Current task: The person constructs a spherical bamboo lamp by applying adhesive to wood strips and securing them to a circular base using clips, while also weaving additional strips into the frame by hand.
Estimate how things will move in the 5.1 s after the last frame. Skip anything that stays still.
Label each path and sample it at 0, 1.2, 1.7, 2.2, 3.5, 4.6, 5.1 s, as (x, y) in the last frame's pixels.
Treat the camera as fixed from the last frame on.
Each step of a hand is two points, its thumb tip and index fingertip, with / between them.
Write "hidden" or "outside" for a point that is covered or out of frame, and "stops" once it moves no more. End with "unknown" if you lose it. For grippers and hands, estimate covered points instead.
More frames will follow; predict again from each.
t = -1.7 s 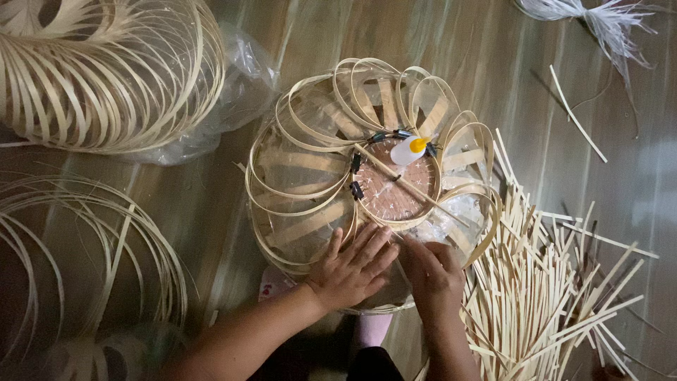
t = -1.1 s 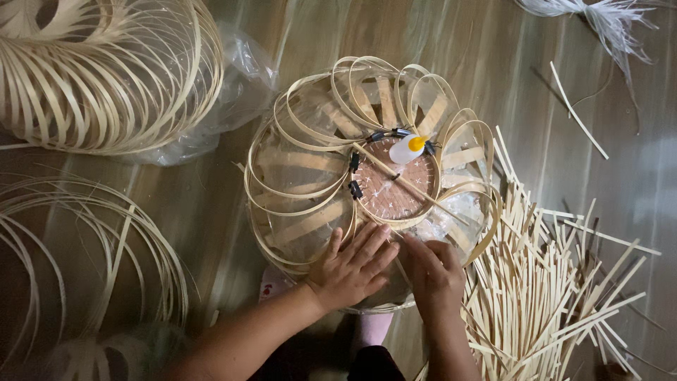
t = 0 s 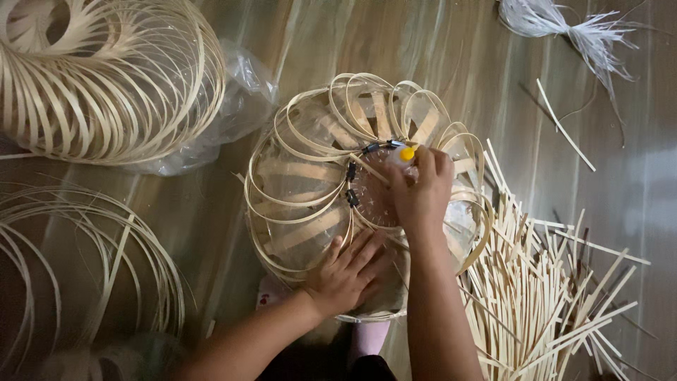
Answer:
small glue bottle with yellow cap: (401, 159) (394, 271) (390, 268) (389, 265) (428, 225) (393, 165) (393, 165)
left hand: (382, 280)/(391, 247) (390, 284)/(391, 242) (384, 275)/(383, 236) (384, 274)/(386, 238) (383, 279)/(391, 245) (377, 286)/(379, 248) (378, 287)/(376, 251)
right hand: (396, 164)/(415, 147) (380, 279)/(405, 256) (377, 272)/(401, 250) (380, 272)/(402, 251) (415, 236)/(430, 216) outside (453, 376)/(457, 374)

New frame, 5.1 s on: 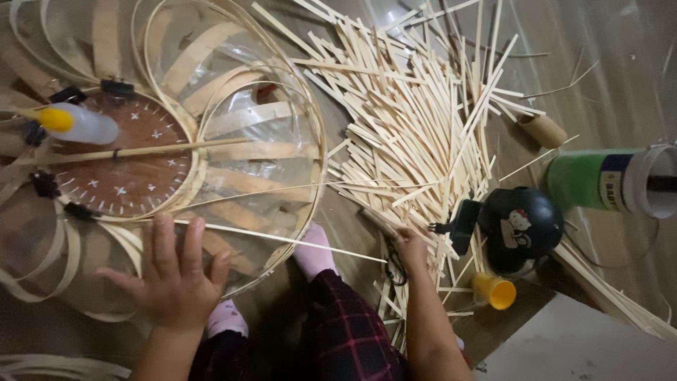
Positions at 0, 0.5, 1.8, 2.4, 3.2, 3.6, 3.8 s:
black binder clip: hidden (324, 145) hidden (167, 183) (113, 224) stops
left hand: (226, 254)/(196, 221) (213, 254)/(183, 221) (212, 263)/(181, 233) (217, 258)/(187, 230) (218, 259)/(187, 225) (213, 261)/(177, 229) (212, 260)/(178, 232)
right hand: (400, 230)/(404, 225) (328, 133)/(325, 125) (445, 217)/(455, 212) (170, 199)/(158, 178) (106, 237)/(100, 228) (100, 237)/(86, 222) (103, 233)/(90, 221)

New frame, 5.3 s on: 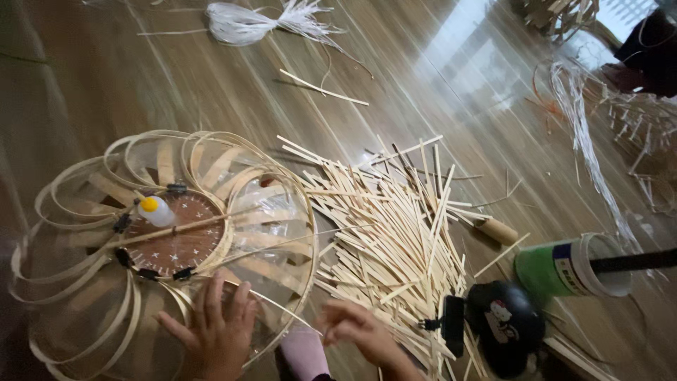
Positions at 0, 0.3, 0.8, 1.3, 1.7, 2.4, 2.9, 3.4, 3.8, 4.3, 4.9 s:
knife with wooden handle: hidden hidden hidden hidden hidden (372, 318) (378, 344) (354, 330) (308, 364) outside hidden
left hand: (253, 306)/(240, 285) (252, 318)/(238, 292) outside/(205, 380) outside/(181, 378) outside/(187, 380) outside/(202, 372) (212, 368)/(209, 348) outside/(201, 354) (202, 380)/(202, 358) (198, 380)/(195, 364) (205, 374)/(210, 359)
right hand: (334, 328)/(322, 303) (325, 347)/(322, 323) (274, 370)/(268, 358) (240, 366)/(229, 360) (236, 370)/(226, 367) (334, 334)/(328, 324) (375, 334)/(376, 329) (341, 344)/(344, 334) (298, 380)/(294, 358) outside outside/(219, 371)

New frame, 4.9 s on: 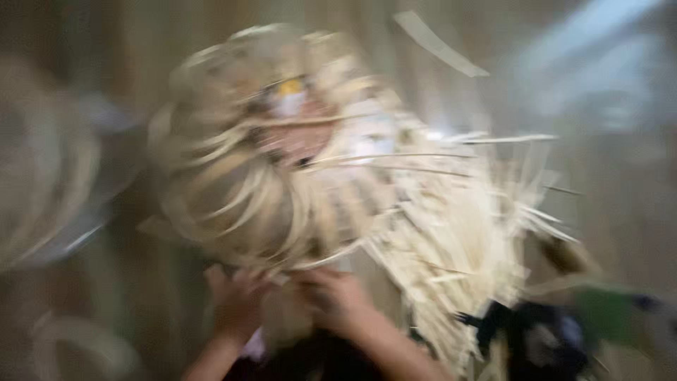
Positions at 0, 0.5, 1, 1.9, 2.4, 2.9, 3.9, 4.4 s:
knife with wooden handle: hidden hidden hidden (249, 307) (247, 305) (252, 307) (354, 278) (364, 297)
left hand: (267, 287)/(274, 276) (292, 276)/(298, 271) (296, 286)/(299, 283) (282, 314)/(288, 308) (272, 306)/(277, 297) (285, 315)/(289, 312) (291, 316)/(292, 282) (277, 310)/(276, 272)
right hand: (298, 302)/(297, 281) (274, 278)/(272, 269) (371, 217)/(384, 193) (324, 276)/(327, 272) (316, 267)/(323, 263) (312, 271)/(317, 266) (324, 286)/(322, 274) (339, 302)/(342, 284)

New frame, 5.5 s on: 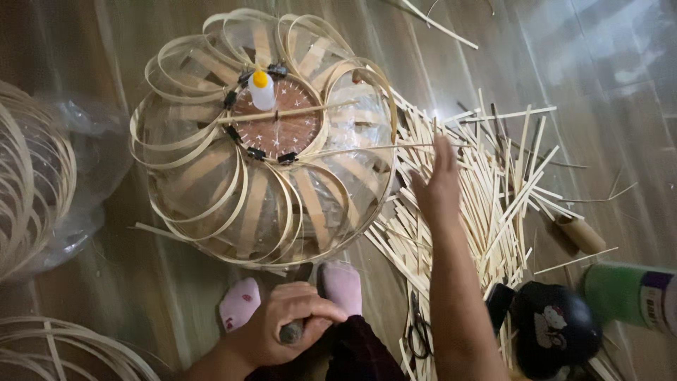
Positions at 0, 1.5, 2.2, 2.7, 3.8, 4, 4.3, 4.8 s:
knife with wooden handle: (297, 315) (289, 300) (318, 313) (335, 327) (406, 284) stops
left hand: (330, 323)/(340, 318) (319, 287)/(327, 280) (347, 318)/(359, 308) (360, 341)/(366, 306) (296, 297)/(309, 259) (295, 290)/(310, 259) (298, 288)/(312, 261) (296, 280)/(313, 253)
right hand: (405, 174)/(429, 143) (339, 249)/(343, 245) (336, 247)/(336, 244) (319, 304)/(316, 289) (396, 281)/(405, 272) (392, 231)/(402, 220) (386, 173)/(391, 158) (381, 177)/(375, 172)

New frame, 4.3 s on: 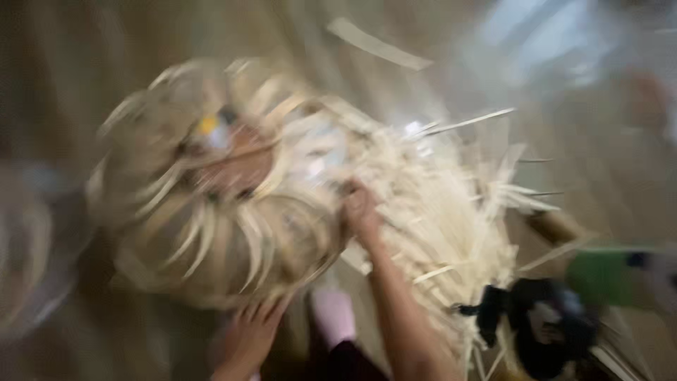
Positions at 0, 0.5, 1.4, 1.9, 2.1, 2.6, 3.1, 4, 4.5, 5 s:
small bunch of thin bamboo strips: hidden hidden hidden hidden hidden (453, 206) (412, 216) (412, 230) (330, 304) (304, 300)
left hand: (275, 319)/(286, 289) (269, 312)/(282, 282) (203, 353)/(184, 323) (212, 342)/(188, 313) (186, 346)/(162, 323) (180, 328)/(156, 317) (206, 322)/(195, 306) (203, 319)/(201, 309) (310, 322)/(310, 290) (289, 303)/(294, 288)
right hand: (348, 194)/(352, 179) (341, 199)/(337, 194) (289, 316)/(283, 282) (387, 243)/(390, 235) (394, 236)/(398, 224) (437, 208)/(439, 205) (407, 218)/(404, 217) (409, 234)/(407, 228) (350, 304)/(341, 304) (325, 309)/(315, 305)

